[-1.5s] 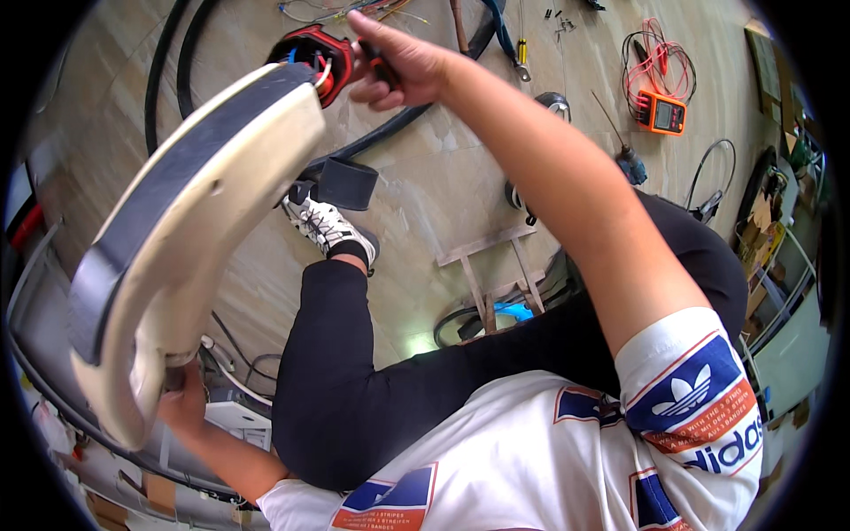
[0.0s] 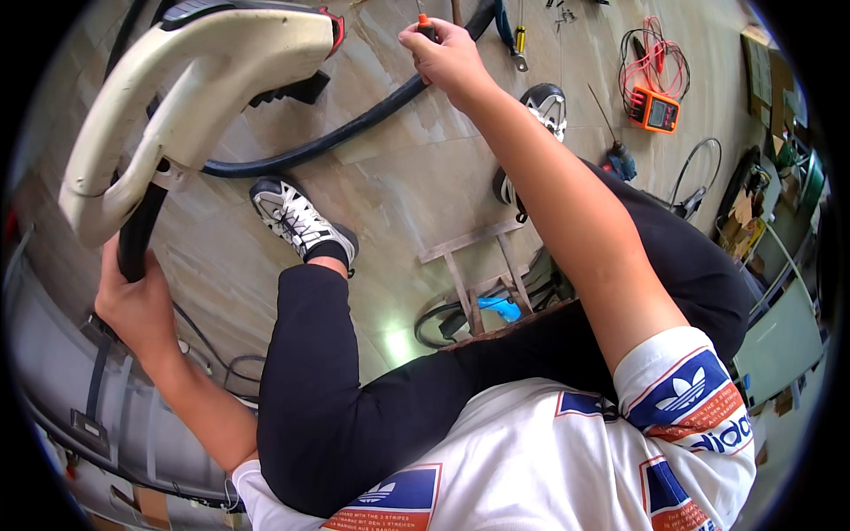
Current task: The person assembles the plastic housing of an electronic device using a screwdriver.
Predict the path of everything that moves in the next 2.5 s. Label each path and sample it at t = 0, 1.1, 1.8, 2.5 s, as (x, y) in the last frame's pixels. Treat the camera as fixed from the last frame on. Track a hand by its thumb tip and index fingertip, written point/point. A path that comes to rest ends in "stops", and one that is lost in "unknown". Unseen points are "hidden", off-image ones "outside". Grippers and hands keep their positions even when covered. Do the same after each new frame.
white EV charging gun with black cable: (193, 86) (293, 183) (324, 226) (326, 210)
red and black screwdriver: (426, 27) (379, 43) stops
left hand: (142, 248)/(123, 225) (243, 269)/(228, 268) (274, 268)/(262, 282) (270, 277)/(255, 288)
right hand: (398, 33)/(402, 41) (331, 213)/(292, 176) (330, 308)/(313, 292) (308, 312)/(305, 303)

